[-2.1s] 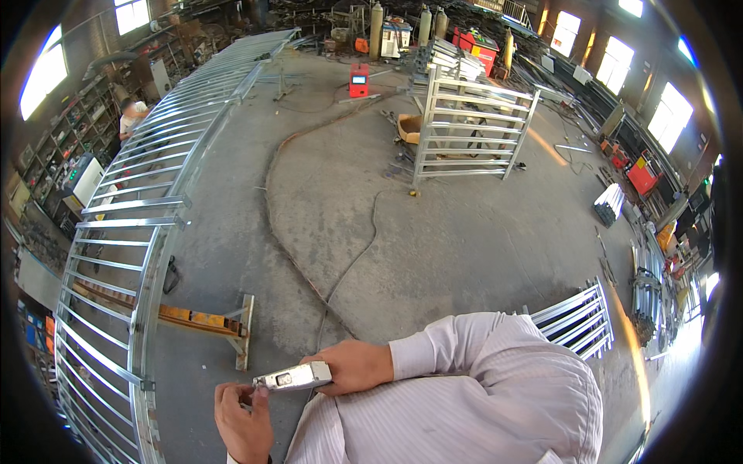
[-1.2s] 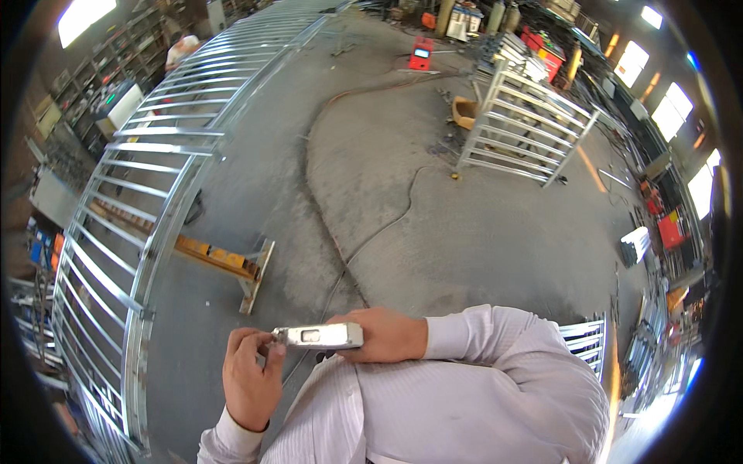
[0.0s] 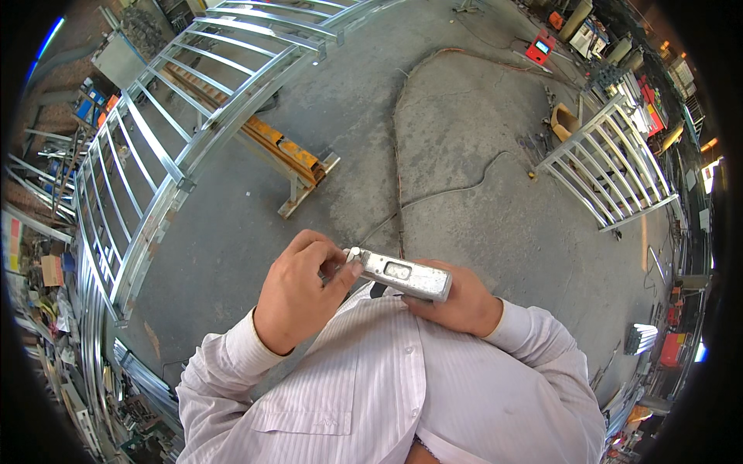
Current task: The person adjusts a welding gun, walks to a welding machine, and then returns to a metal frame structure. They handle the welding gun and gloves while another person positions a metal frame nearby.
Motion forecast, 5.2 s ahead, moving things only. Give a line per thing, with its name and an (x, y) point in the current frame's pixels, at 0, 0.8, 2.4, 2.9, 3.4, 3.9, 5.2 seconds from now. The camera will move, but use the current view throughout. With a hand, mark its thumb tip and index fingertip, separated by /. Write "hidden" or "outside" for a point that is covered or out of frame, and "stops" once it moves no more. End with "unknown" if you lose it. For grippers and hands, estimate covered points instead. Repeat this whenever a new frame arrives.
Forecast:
left hand: (348, 268)/(339, 261) (352, 265)/(347, 257) (342, 255)/(333, 254) (342, 251)/(337, 249) (339, 254)/(328, 254) (345, 256)/(341, 250) (345, 255)/(340, 249)

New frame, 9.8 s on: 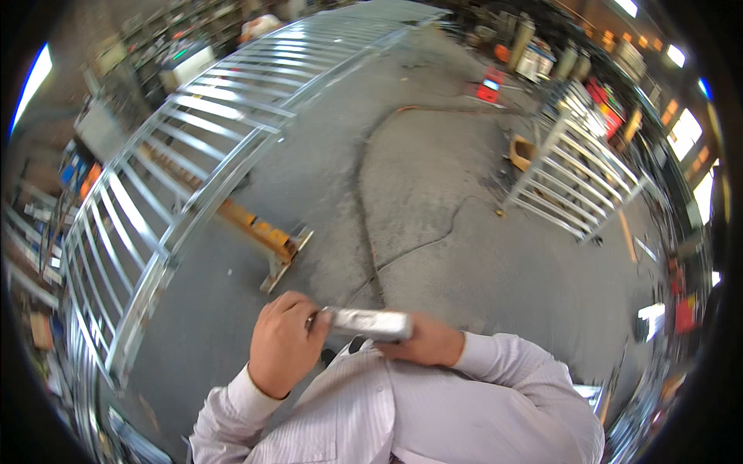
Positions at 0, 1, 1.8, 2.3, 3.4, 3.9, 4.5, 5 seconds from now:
silver welding gun: (367, 324) (433, 275) (431, 271) (426, 271) (539, 261) (546, 182) (523, 106) (525, 70)
left hand: (323, 320)/(315, 319) (338, 282)/(350, 272) (338, 275)/(343, 271) (335, 273)/(349, 271) (416, 232)/(418, 239) (441, 176)/(442, 182) (420, 134)/(414, 138) (423, 118)/(419, 121)
right hand: (378, 346)/(368, 325) (474, 279)/(444, 284) (465, 282)/(439, 286) (444, 285)/(428, 282) (543, 269)/(534, 271) (548, 180)/(544, 190) (526, 106)/(522, 111) (527, 68)/(524, 73)

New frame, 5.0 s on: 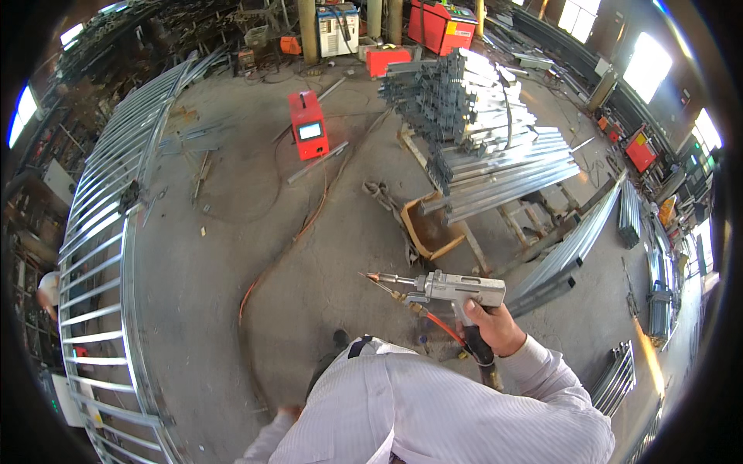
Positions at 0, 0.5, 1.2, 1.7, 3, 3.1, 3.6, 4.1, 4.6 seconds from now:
silver welding gun: (456, 289) (395, 119) (386, 40) (408, 30) (452, 63) (452, 68) (448, 76) (440, 73) (440, 71)
left hand: (304, 406)/(302, 407) (272, 224)/(269, 228) (280, 146)/(278, 151) (303, 111)/(299, 116) (357, 66)/(353, 68) (362, 63)/(359, 65) (385, 56)/(382, 59) (375, 62)/(372, 64) (383, 54)/(382, 56)
right hand: (470, 300)/(455, 299) (404, 117)/(395, 129) (389, 37)/(386, 47) (408, 28)/(405, 34) (452, 61)/(448, 65) (451, 66)/(447, 70) (447, 74)/(441, 78) (431, 68)/(436, 75) (432, 66)/(438, 72)

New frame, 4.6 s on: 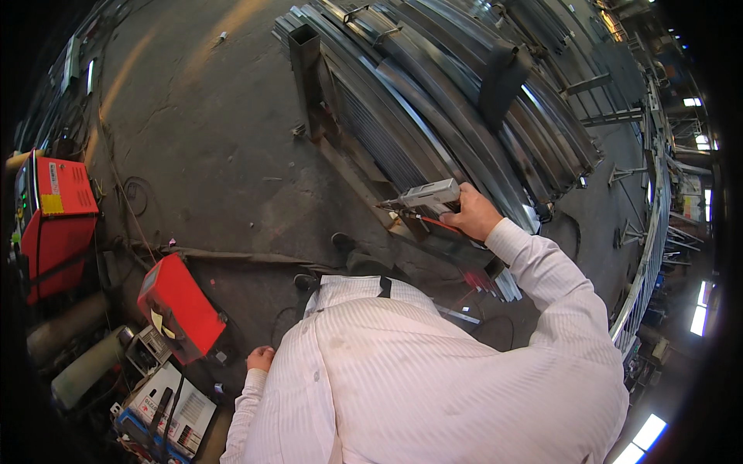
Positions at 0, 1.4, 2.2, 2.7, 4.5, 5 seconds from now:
left hand: (270, 349)/(268, 347) (301, 341)/(302, 343) (197, 283)/(203, 287) (167, 233)/(176, 234) (97, 223)/(99, 223) (97, 229)/(98, 228)
right hand: (442, 218)/(454, 200) (330, 209)/(338, 191) (182, 128)/(192, 124) (89, 156)/(94, 152) (110, 253)/(111, 254) (118, 256)/(120, 256)

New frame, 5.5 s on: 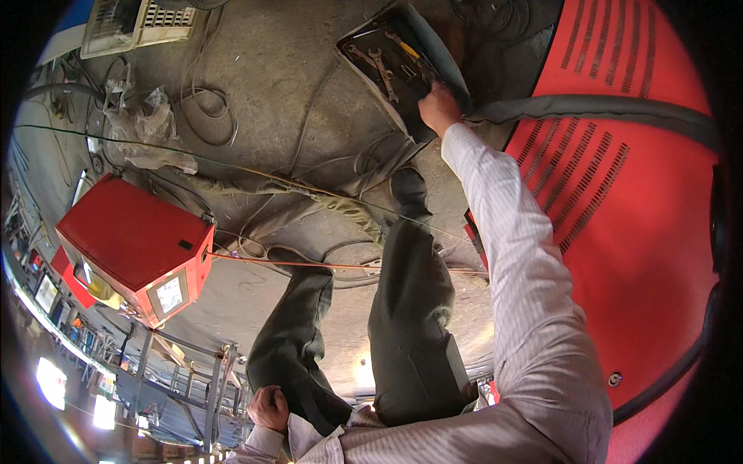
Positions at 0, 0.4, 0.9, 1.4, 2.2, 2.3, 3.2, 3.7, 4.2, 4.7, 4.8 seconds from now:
adjustable wrench: (383, 73) (383, 73) (383, 73) (383, 73) (383, 73) (383, 73) (383, 73) (383, 73) (363, 63) stops
right hand: (426, 96)/(431, 89) (406, 113)/(403, 110) (419, 92)/(417, 77) (399, 56)/(403, 37) (409, 72)/(410, 59) (411, 69)/(413, 53) (412, 101)/(413, 84) (404, 103)/(384, 86) (387, 87)/(378, 78) (382, 74)/(382, 75) (386, 75)/(387, 73)

